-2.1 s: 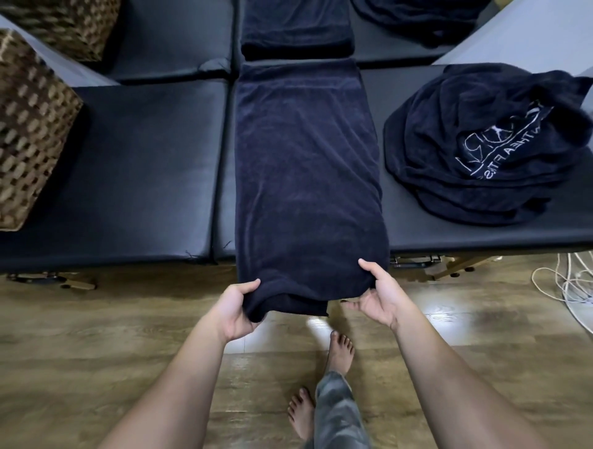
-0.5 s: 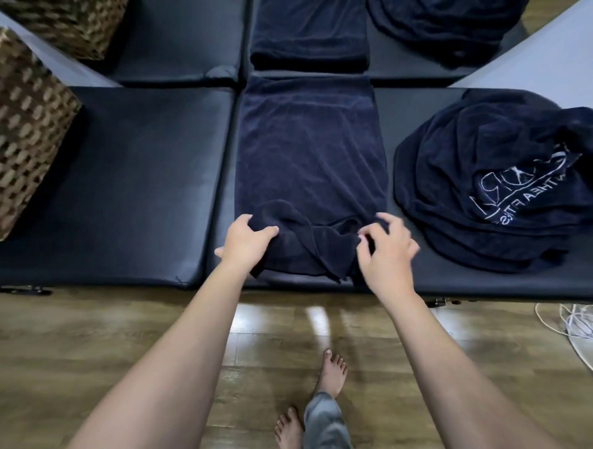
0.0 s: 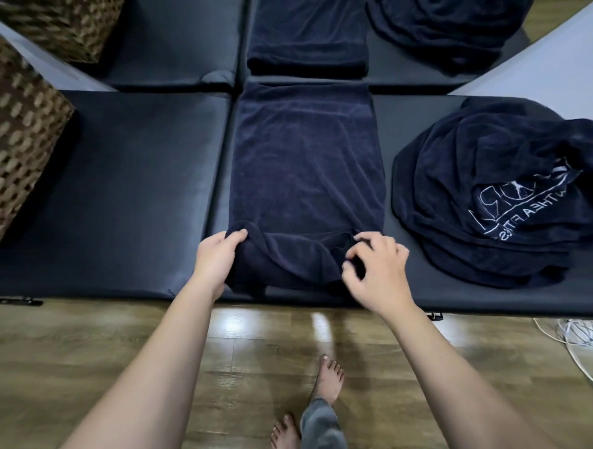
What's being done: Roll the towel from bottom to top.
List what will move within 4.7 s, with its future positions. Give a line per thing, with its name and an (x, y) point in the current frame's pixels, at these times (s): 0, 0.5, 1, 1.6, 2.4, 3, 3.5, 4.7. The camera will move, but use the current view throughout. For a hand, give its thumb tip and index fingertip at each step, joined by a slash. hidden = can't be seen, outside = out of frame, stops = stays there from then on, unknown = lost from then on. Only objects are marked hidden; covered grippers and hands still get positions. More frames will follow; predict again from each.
plain navy towel: (308, 187) (308, 184) (307, 187) (305, 188) (304, 197) (304, 200) (305, 193) (306, 176)
left hand: (248, 233)/(251, 239) (245, 231)/(247, 240) (242, 228)/(234, 227) (240, 237)/(233, 255) (290, 290)/(289, 271) (299, 255)/(276, 271) (299, 287)/(287, 260) (304, 236)/(288, 228)
right hand: (340, 274)/(344, 257) (340, 258)/(342, 259) (344, 252)/(375, 231) (364, 250)/(365, 248) (346, 278)/(357, 270) (339, 263)/(354, 281) (339, 253)/(355, 247) (333, 222)/(346, 221)

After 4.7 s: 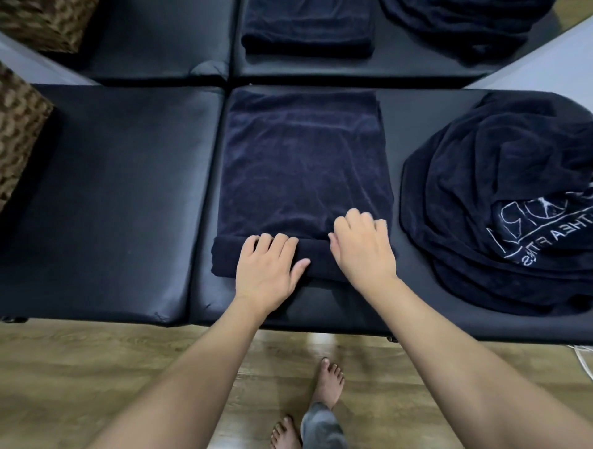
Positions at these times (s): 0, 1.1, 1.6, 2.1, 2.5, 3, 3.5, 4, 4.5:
plain navy towel: (305, 189) (308, 165) (307, 158) (305, 150) (306, 138) (306, 132) (306, 147) (309, 146) (307, 137)
left hand: (302, 256)/(285, 245) (299, 191)/(283, 213) (302, 199)/(288, 192) (300, 153)/(291, 175) (303, 158)/(285, 165) (301, 125)/(288, 144) (306, 144)/(290, 164) (307, 145)/(291, 160) (304, 128)/(292, 136)
right hand: (334, 239)/(349, 239) (320, 210)/(339, 212) (317, 169)/(329, 192) (317, 185)/(336, 186) (315, 140)/(327, 162) (323, 132)/(338, 149) (320, 144)/(330, 163) (332, 130)/(340, 137) (324, 119)/(336, 139)

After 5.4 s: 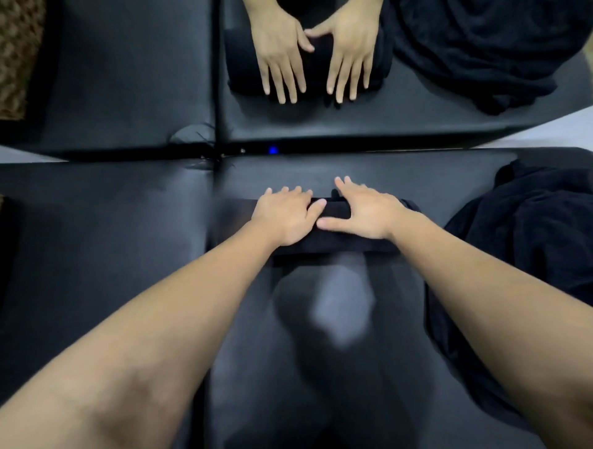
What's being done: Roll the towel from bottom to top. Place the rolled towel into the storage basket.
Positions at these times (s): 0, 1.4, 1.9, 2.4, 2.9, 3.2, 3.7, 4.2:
plain navy towel: (315, 225) (244, 331) outside outside outside outside (8, 311) outside
left hand: (320, 200)/(309, 195) outside outside outside outside outside outside outside
right hand: (320, 219)/(338, 180) outside outside outside outside outside outside outside

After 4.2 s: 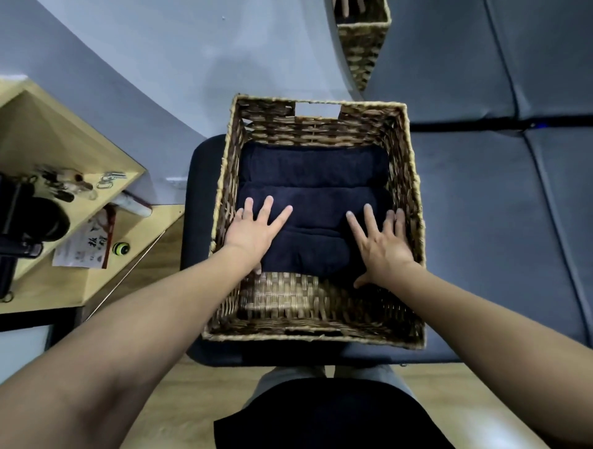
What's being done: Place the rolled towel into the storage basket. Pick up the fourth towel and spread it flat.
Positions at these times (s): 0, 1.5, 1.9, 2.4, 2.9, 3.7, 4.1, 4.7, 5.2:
left hand: (258, 269)/(285, 202) (308, 213)/(307, 173) (403, 181)/(413, 124) outside outside outside outside outside outside
right hand: (351, 282)/(353, 210) (347, 229)/(358, 198) (432, 199)/(463, 159) outside outside outside outside outside outside

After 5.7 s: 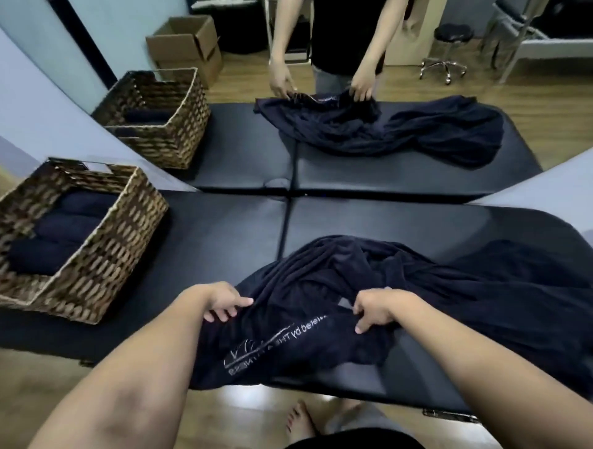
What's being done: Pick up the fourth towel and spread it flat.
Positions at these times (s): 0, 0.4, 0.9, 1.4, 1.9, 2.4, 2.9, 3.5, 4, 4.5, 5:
navy towel with white logo: (357, 292) (369, 302) (354, 308) (311, 300) (258, 210) (261, 227) (265, 246) (260, 307) outside (269, 437) (299, 324)
left hand: (253, 304)/(242, 310) (301, 257)/(285, 250) (296, 275)/(298, 280) (254, 224)/(261, 238) (112, 108)/(139, 115) (133, 184)/(137, 195) (87, 240)/(88, 233) outside unknown
right hand: (354, 335)/(362, 327) (368, 314)/(382, 309) (320, 292)/(330, 307) (319, 263)/(318, 268) (356, 149)/(355, 153) (377, 175)/(386, 187) (440, 170)/(451, 180) (443, 303)/(442, 288) unknown

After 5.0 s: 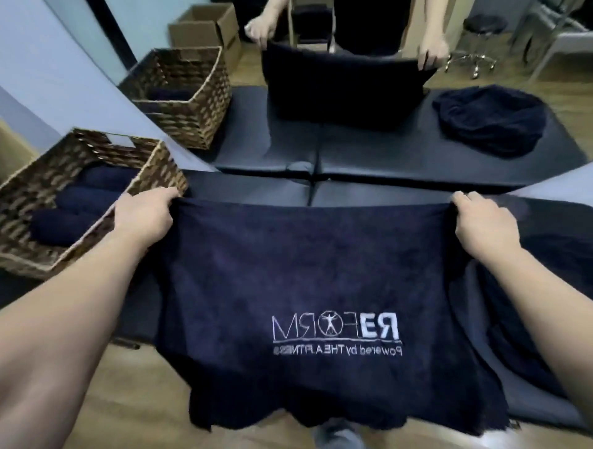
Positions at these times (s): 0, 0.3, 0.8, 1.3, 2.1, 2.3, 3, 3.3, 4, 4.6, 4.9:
navy towel with white logo: (320, 310) (312, 256) (318, 294) (331, 284) (331, 284) (331, 284) (325, 263) (313, 251) (304, 252) (291, 263) (293, 270)
left hand: (161, 204)/(177, 199) (200, 142)/(196, 128) (238, 246)/(222, 236) (243, 252)/(227, 239) (237, 209)/(227, 201) (234, 203)/(227, 194) (215, 214)/(204, 214) (215, 197)/(210, 196) (269, 303)/(266, 277) (236, 294)/(241, 292) (287, 342)/(297, 312)
right hand: (469, 211)/(459, 200) (421, 155)/(425, 144) (381, 237)/(394, 225) (319, 247)/(327, 230) (271, 206)/(273, 193) (268, 200)/(268, 187) (259, 206)/(261, 197) (263, 198)/(262, 196) (275, 299)/(283, 274) (371, 316)/(365, 295) (370, 349)/(389, 326)

